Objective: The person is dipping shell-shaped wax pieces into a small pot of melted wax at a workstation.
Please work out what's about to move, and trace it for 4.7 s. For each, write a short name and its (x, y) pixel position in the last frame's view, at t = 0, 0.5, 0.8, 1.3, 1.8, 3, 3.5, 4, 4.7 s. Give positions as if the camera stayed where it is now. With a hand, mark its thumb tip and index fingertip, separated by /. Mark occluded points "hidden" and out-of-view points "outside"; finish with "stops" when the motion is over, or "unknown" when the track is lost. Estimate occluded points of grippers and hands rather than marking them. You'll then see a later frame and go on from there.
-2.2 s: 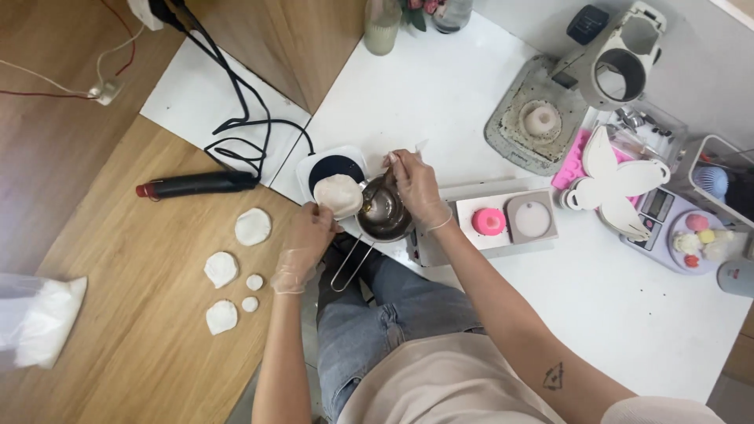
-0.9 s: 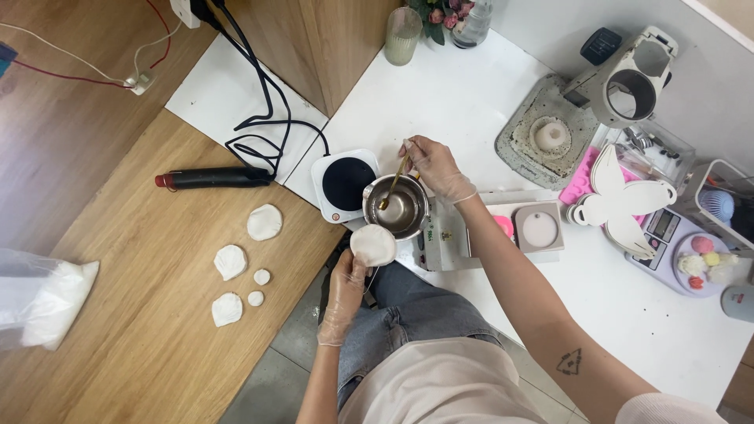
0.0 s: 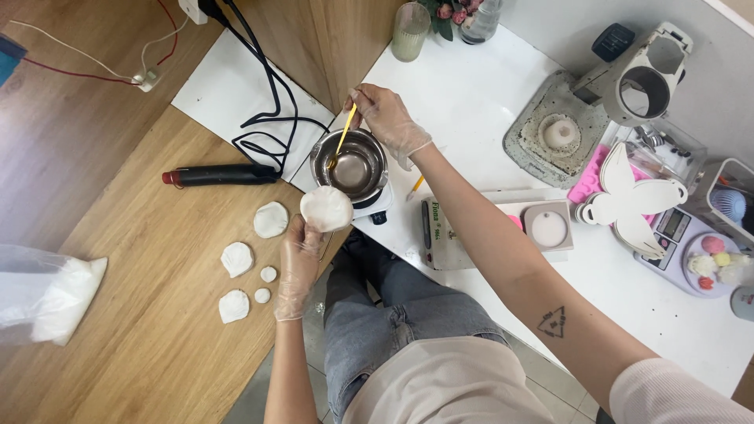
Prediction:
steel melting pot: (350, 166) (333, 171) (349, 171) stops
gold spoon: (344, 133) (331, 141) (346, 143) (352, 142) (346, 145) (375, 161) (372, 157) (368, 148) (379, 161)
large white shell-shaped wax piece: (326, 208) (302, 213) (320, 209) (334, 210) (335, 209) (323, 193) (317, 193) (342, 187) (333, 181)
left hand: (316, 220)/(324, 221) (289, 225)/(298, 226) (308, 219)/(316, 220) (323, 221)/(324, 232) (326, 220)/(327, 231) (315, 204)/(319, 211) (309, 202)/(310, 206) (332, 192)/(330, 209) (333, 189)/(322, 197)
right hand: (352, 90)/(351, 112) (337, 97)/(337, 119) (355, 102)/(353, 123) (362, 103)/(358, 122) (357, 105)/(353, 123) (392, 132)/(384, 141) (403, 124)/(391, 139) (401, 115)/(389, 124) (398, 147)/(393, 150)

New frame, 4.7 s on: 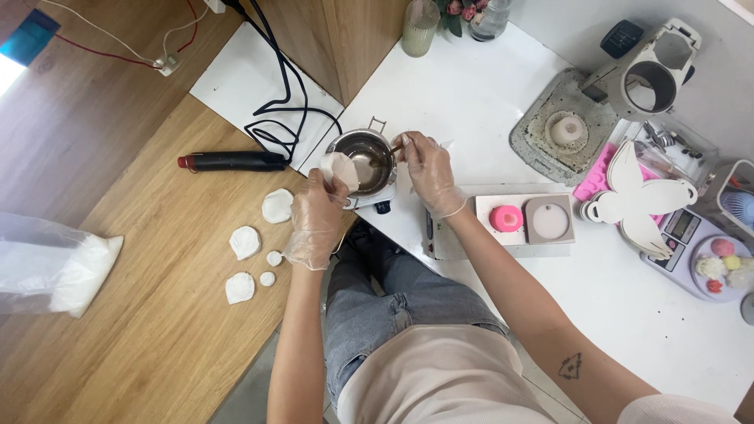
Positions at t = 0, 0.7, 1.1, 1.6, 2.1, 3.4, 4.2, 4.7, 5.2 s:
left hand: (339, 179)/(328, 187) (330, 181)/(323, 187) (336, 176)/(342, 192) (338, 178)/(330, 187) (339, 174)/(328, 177) (334, 170)/(325, 182) (323, 174)/(318, 185) (335, 170)/(332, 186) (337, 170)/(332, 182)
right hand: (402, 139)/(398, 143) (430, 125)/(416, 137) (412, 115)/(397, 126) (419, 115)/(408, 124) (405, 141)/(394, 149) (417, 122)/(405, 129) (425, 131)/(410, 143) (403, 124)/(389, 134) (420, 121)/(409, 133)

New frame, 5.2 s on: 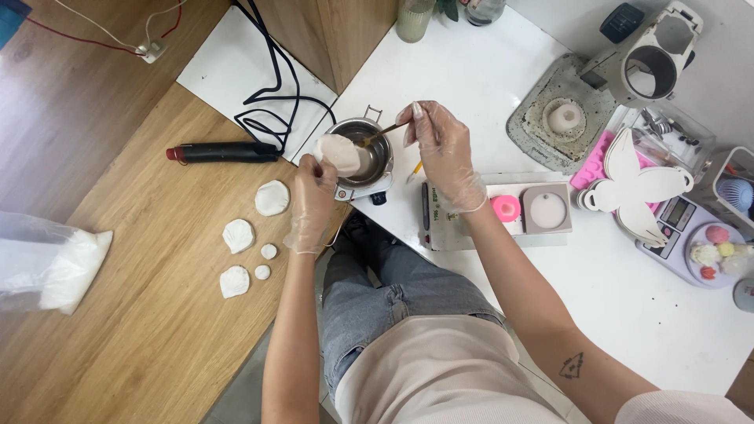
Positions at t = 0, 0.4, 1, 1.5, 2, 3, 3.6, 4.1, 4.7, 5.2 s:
gold spoon: (386, 130) (385, 137) (382, 148) (366, 138) (377, 122) (377, 162) (384, 140) (389, 129) (373, 160) (374, 142)
large white shell-shaped wax piece: (339, 154) (346, 146) (321, 154) (338, 155) (344, 157) (338, 148) (333, 154) (335, 146) stops
left hand: (331, 161)/(326, 173) (344, 160)/(334, 159) (317, 160)/(309, 168) (327, 158)/(330, 171) (331, 158)/(338, 173) (333, 156)/(323, 168) stops
right hand: (415, 109)/(404, 121) (403, 129)/(395, 129) (420, 122)/(406, 133) (397, 112)/(383, 124) (415, 102)/(401, 112) (403, 133)/(391, 144) (423, 113)/(407, 127) (415, 113)/(403, 121) (405, 131)/(391, 145) (409, 118)/(396, 127)

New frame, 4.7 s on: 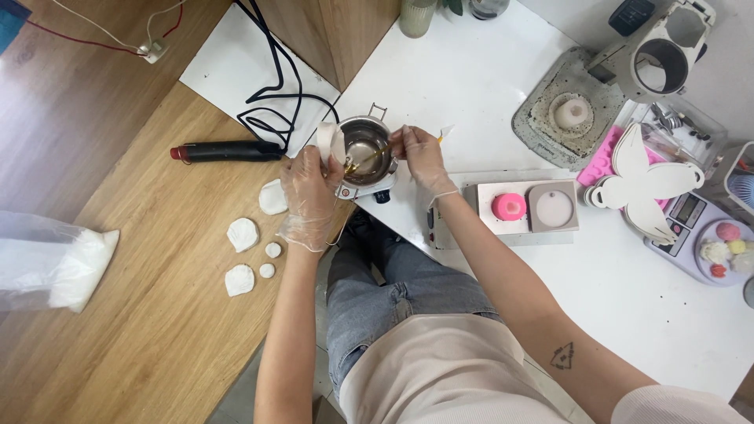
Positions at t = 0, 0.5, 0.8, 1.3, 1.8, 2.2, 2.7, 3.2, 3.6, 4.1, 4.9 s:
gold spoon: (373, 155) (374, 138) (379, 127) (376, 158) (380, 143) (378, 136) (387, 135) (385, 143) (390, 126) (376, 129) (395, 136)
large white shell-shaped wax piece: (331, 144) (330, 142) (330, 141) (333, 141) (328, 142) (330, 141) (324, 144) (326, 155) (342, 157) (352, 160) (356, 133)
left hand: (332, 157)/(322, 162) (334, 152)/(324, 163) (335, 152)/(321, 159) (336, 156)/(326, 162) (332, 152)/(322, 162) (333, 151)/(323, 162) (324, 151)/(316, 162) (311, 157)/(317, 168) (328, 159)/(335, 168) (334, 158)/(344, 174) (346, 149)/(339, 144)
right hand: (405, 126)/(391, 140) (409, 113)/(395, 122) (409, 111)/(396, 118) (404, 131)/(394, 144) (416, 119)/(402, 129) (410, 123)/(397, 128) (406, 127)/(399, 129) (422, 117)/(408, 130) (433, 96)/(415, 112) (406, 116)/(396, 119) (419, 130)/(407, 131)

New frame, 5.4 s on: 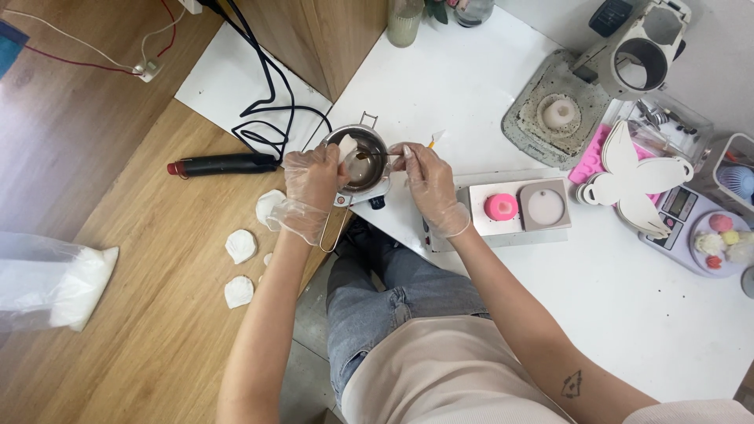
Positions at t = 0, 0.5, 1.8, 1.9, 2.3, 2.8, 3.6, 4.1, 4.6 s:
large white shell-shaped wax piece: (346, 148) (331, 145) (335, 147) (336, 152) (343, 153) (346, 155) (301, 166) (271, 260) (228, 329)
left hand: (339, 164)/(331, 161) (332, 156)/(322, 158) (337, 155)/(326, 163) (341, 163)/(326, 164) (347, 163)/(334, 165) (355, 169)/(341, 167) (288, 176)/(301, 187) (239, 282)/(267, 265) (221, 342)/(235, 337)

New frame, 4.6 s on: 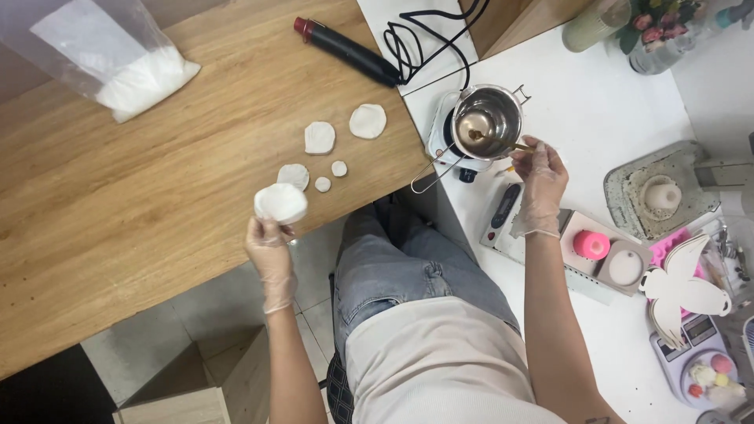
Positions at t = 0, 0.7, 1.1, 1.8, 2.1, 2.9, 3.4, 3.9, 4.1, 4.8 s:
gold spoon: (504, 143) (499, 143) (498, 141) (490, 139) (493, 131) (502, 133) (500, 137) (499, 135) (499, 136) (510, 119)
large white shell-shaped wax piece: (280, 204) (251, 215) (250, 209) stops
round white shell-shaped wax piece: (368, 121) (368, 121) (368, 121) (368, 121) (359, 129) (401, 118) (415, 129) (412, 141) (411, 140) (398, 135)
left hand: (268, 212)/(280, 215) (234, 227)/(252, 233) (260, 228)/(264, 230) (374, 141)/(358, 100) (370, 138)/(345, 112) (382, 133)/(378, 103) (388, 136)/(402, 127) (386, 143)/(399, 142) (372, 145)/(392, 144) (390, 141)/(389, 134)
right hand: (542, 143)/(525, 140) (538, 145)/(522, 142) (536, 141)/(520, 139) (497, 139)/(495, 133) (502, 133)/(498, 128) (534, 135)/(516, 131) (534, 138)/(512, 136) (530, 137)/(512, 133) (531, 136)/(511, 133) (531, 124)/(519, 120)

